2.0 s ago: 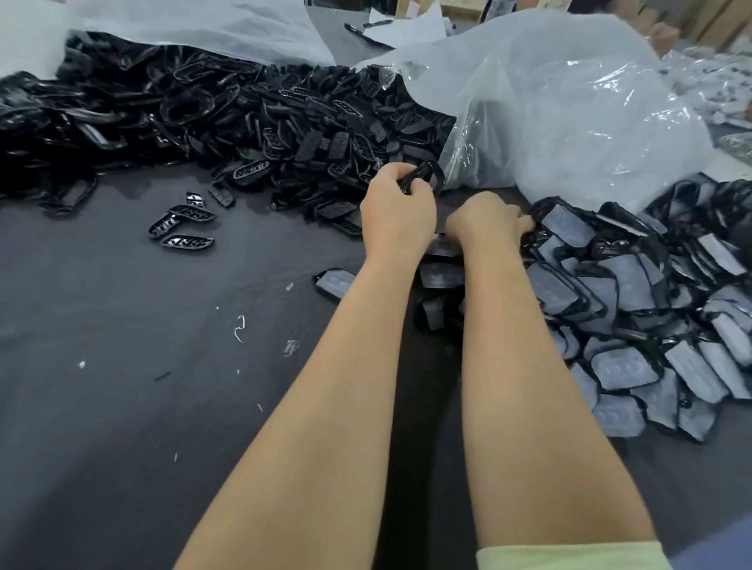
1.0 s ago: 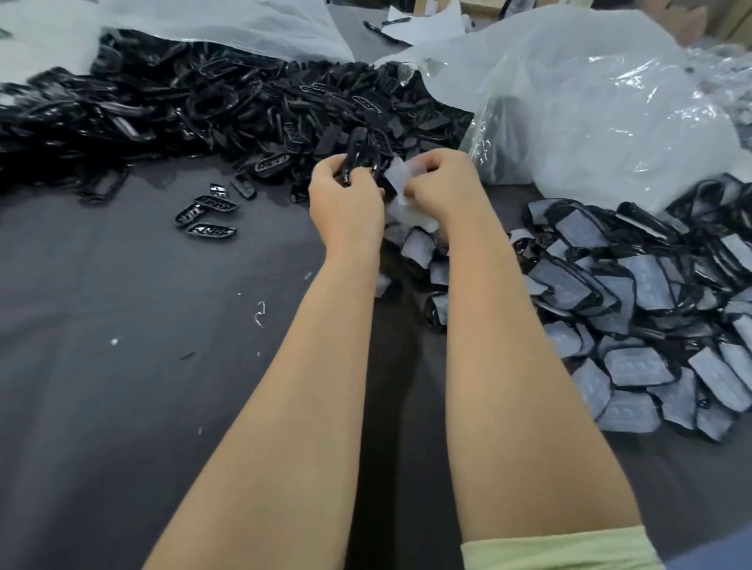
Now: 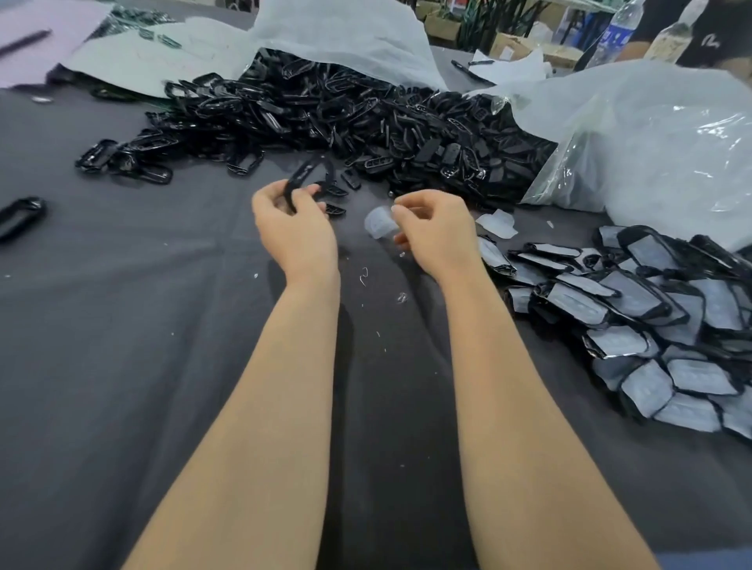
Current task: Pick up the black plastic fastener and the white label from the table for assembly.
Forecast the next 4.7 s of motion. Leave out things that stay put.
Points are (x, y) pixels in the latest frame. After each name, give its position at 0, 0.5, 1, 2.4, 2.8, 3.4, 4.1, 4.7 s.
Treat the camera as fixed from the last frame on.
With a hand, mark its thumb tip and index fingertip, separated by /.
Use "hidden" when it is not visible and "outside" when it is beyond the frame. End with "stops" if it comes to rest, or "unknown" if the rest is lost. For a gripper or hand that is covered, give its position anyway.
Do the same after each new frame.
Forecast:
black oval plastic fastener frame: (305, 180) (276, 158) (353, 170) (393, 192) (389, 191) (392, 196) (374, 192) (375, 192)
small black plastic insert: (333, 189) (358, 184) (387, 178) (397, 195) (392, 193) (395, 198) (387, 194) (414, 185)
left hand: (295, 198)/(292, 184) (267, 186)/(257, 164) (334, 188)/(338, 168) (379, 199)/(374, 186) (376, 198)/(368, 187) (374, 195)/(374, 187) (350, 192)/(355, 183) (350, 193)/(354, 183)
right hand: (404, 206)/(397, 200) (340, 209)/(325, 197) (399, 193)/(397, 174) (408, 191)/(408, 188) (399, 188)/(397, 196) (411, 195)/(409, 197) (386, 193)/(379, 179) (417, 190)/(428, 169)

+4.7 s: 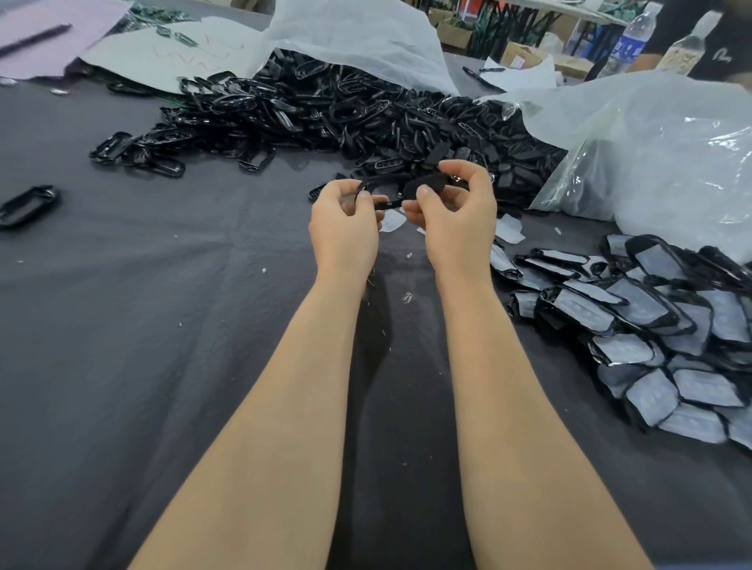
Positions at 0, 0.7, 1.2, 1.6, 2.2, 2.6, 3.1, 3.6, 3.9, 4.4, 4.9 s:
black oval plastic fastener frame: (385, 192) (404, 190) (342, 179) (329, 175) (367, 182) (386, 186) (406, 188) (408, 193) (405, 197) (399, 204) (411, 206)
small black plastic insert: (424, 186) (405, 191) (346, 179) (333, 175) (372, 184) hidden hidden hidden hidden hidden hidden
translucent white label: (391, 221) (391, 221) (391, 221) (383, 206) (416, 171) (397, 185) (411, 189) (413, 194) (409, 197) (405, 204) (416, 206)
left hand: (360, 191)/(365, 182) (384, 185)/(387, 180) (324, 186)/(325, 181) (310, 183)/(309, 179) (346, 184)/(347, 178) (368, 186)/(368, 172) (384, 187)/(386, 173) (380, 184)/(389, 172) (387, 189)/(386, 180) (385, 188)/(385, 192) (396, 191)/(399, 193)
right hand: (427, 191)/(439, 171) (415, 181)/(437, 184) (414, 192)/(414, 178) (395, 193)/(389, 196) (446, 167)/(438, 173) (417, 186)/(417, 184) (430, 186)/(440, 177) (431, 193)/(434, 189) (427, 196)/(430, 193) (419, 203)/(421, 189) (430, 200)/(430, 194)

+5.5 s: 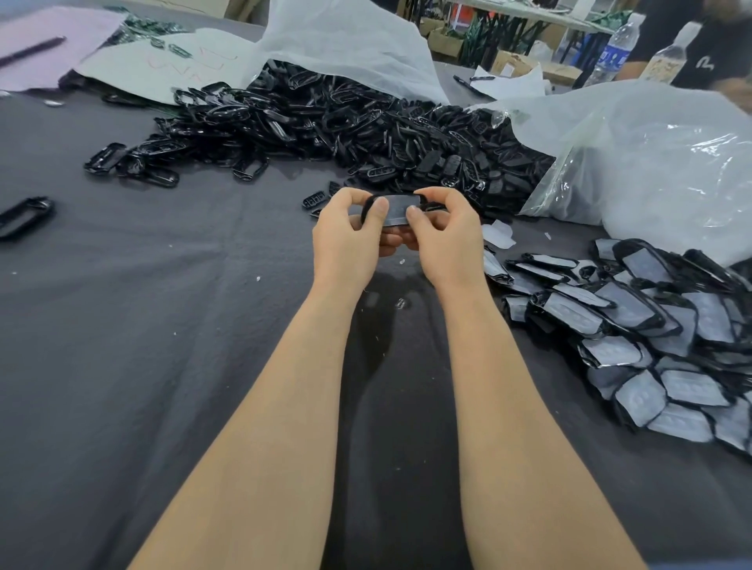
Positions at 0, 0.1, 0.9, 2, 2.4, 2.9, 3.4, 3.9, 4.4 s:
left hand: (382, 198)/(380, 199) (394, 202)/(384, 196) (386, 214)/(380, 198) (386, 219)/(385, 208) (377, 207)/(373, 218) (372, 207)/(383, 214) (382, 217)/(383, 198) (376, 217)/(376, 199) (380, 219)/(377, 192)
right hand: (408, 209)/(413, 196) (412, 209)/(416, 197) (403, 215)/(412, 197) (418, 213)/(416, 209) (405, 212)/(403, 208) (416, 214)/(414, 210) stops

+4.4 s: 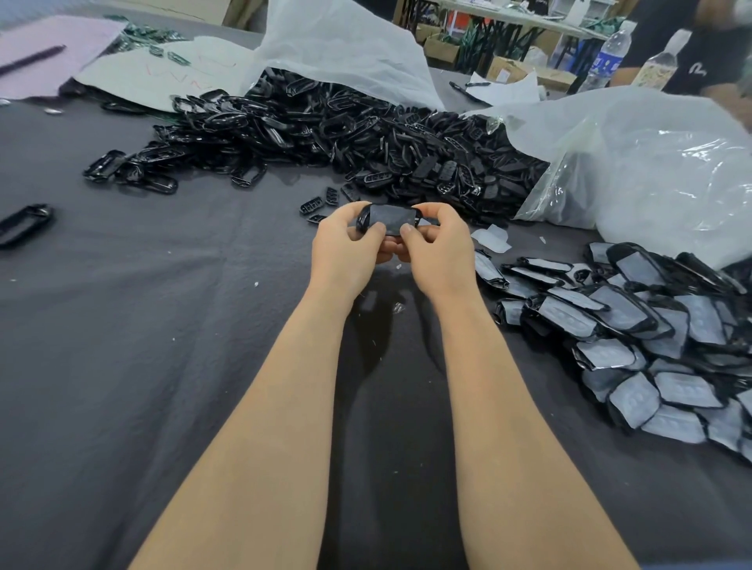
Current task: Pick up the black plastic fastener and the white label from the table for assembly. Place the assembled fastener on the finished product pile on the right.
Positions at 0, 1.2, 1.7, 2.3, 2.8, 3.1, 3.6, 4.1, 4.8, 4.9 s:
black oval plastic fastener frame: (389, 220) (587, 238) (611, 280) (637, 327) stops
translucent white label: (392, 219) (588, 238) (612, 279) (637, 325) stops
black oval plastic fastener frame: (248, 175) (248, 175) (248, 175) (245, 167) (243, 159) (242, 154) (298, 173) (373, 194) (381, 209) (385, 214)
small black plastic insert: hidden (327, 220) (327, 220) (327, 220) (327, 220) (330, 212) (335, 198) (401, 212) (387, 217) (390, 219)
left hand: (377, 223)/(374, 197) (554, 233)/(544, 213) (577, 248)/(562, 237) (265, 185)/(266, 172) (223, 178)/(213, 185) (240, 150)/(247, 153) (276, 181)/(275, 169) (353, 211)/(357, 198) (364, 203)/(376, 193) (376, 208)/(383, 197)
right hand: (404, 227)/(409, 210) (613, 241)/(619, 232) (639, 270)/(645, 251) (309, 206)/(298, 196) (238, 207)/(239, 189) (271, 179)/(247, 176) (340, 212)/(339, 215) (395, 218)/(402, 218) (396, 217)/(389, 217) (398, 217)/(396, 219)

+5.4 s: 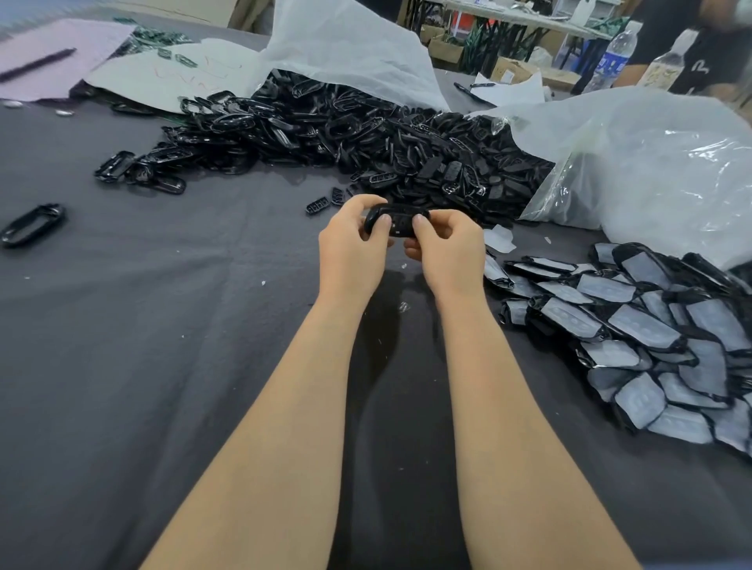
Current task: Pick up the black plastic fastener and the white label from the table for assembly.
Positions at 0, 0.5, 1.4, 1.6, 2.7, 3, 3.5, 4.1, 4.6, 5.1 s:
black oval plastic fastener frame: (396, 220) (376, 209) (363, 197) (353, 192) (376, 202) (378, 203) (378, 202) (380, 203) (403, 207) (413, 211)
small black plastic insert: (399, 223) (379, 210) (367, 198) (356, 194) (380, 203) (382, 204) (382, 203) (384, 204) hidden hidden
translucent white label: (433, 242) (433, 242) (403, 194) (396, 199) (424, 210) (421, 199) (418, 197) (425, 201) (410, 209) (417, 212)
left hand: (383, 216)/(389, 202) (358, 210)/(362, 199) (345, 205)/(346, 194) (337, 200)/(338, 192) (359, 205)/(361, 194) (361, 205)/(363, 195) (360, 206)/(361, 195) (362, 208)/(366, 196) (386, 211)/(394, 193) (393, 214)/(402, 198)
right hand: (419, 217)/(419, 218) (475, 214)/(462, 198) (409, 198)/(413, 200) (398, 205)/(411, 206) (423, 208)/(429, 196) (426, 204)/(435, 203) (420, 208)/(432, 202) (437, 207)/(440, 204) (426, 205)/(425, 203) (430, 208)/(432, 204)

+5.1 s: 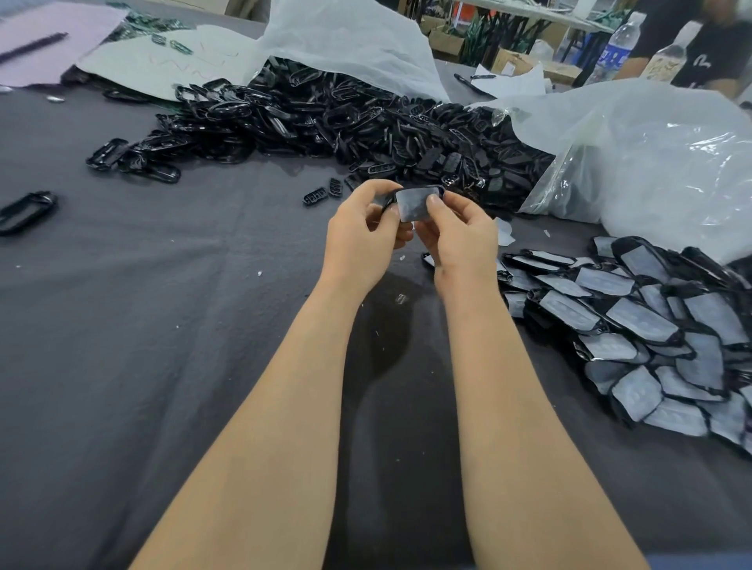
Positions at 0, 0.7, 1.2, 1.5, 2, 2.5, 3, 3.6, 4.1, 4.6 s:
black oval plastic fastener frame: (412, 202) (398, 208) (397, 204) (401, 208) (406, 207) (405, 212) (391, 215) (399, 218) (403, 220) (403, 211)
translucent white label: (416, 203) (400, 206) (400, 202) (403, 207) (409, 207) (408, 212) (393, 215) (402, 219) (405, 221) (406, 211)
left hand: (392, 205)/(402, 189) (381, 207)/(386, 193) (380, 211)/(385, 189) (381, 213)/(391, 189) (390, 213)/(396, 195) (395, 210)/(396, 199) (386, 213)/(395, 204) (385, 212)/(405, 200) (387, 214)/(408, 201) (392, 211)/(389, 197)
right hand: (429, 199)/(432, 195) (413, 206)/(419, 205) (409, 214)/(416, 205) (422, 203)/(422, 206) (425, 202)/(426, 202) (421, 209)/(425, 207) (396, 207)/(403, 207) (416, 207)/(414, 206) (421, 210)/(414, 209) (420, 211)/(423, 204)

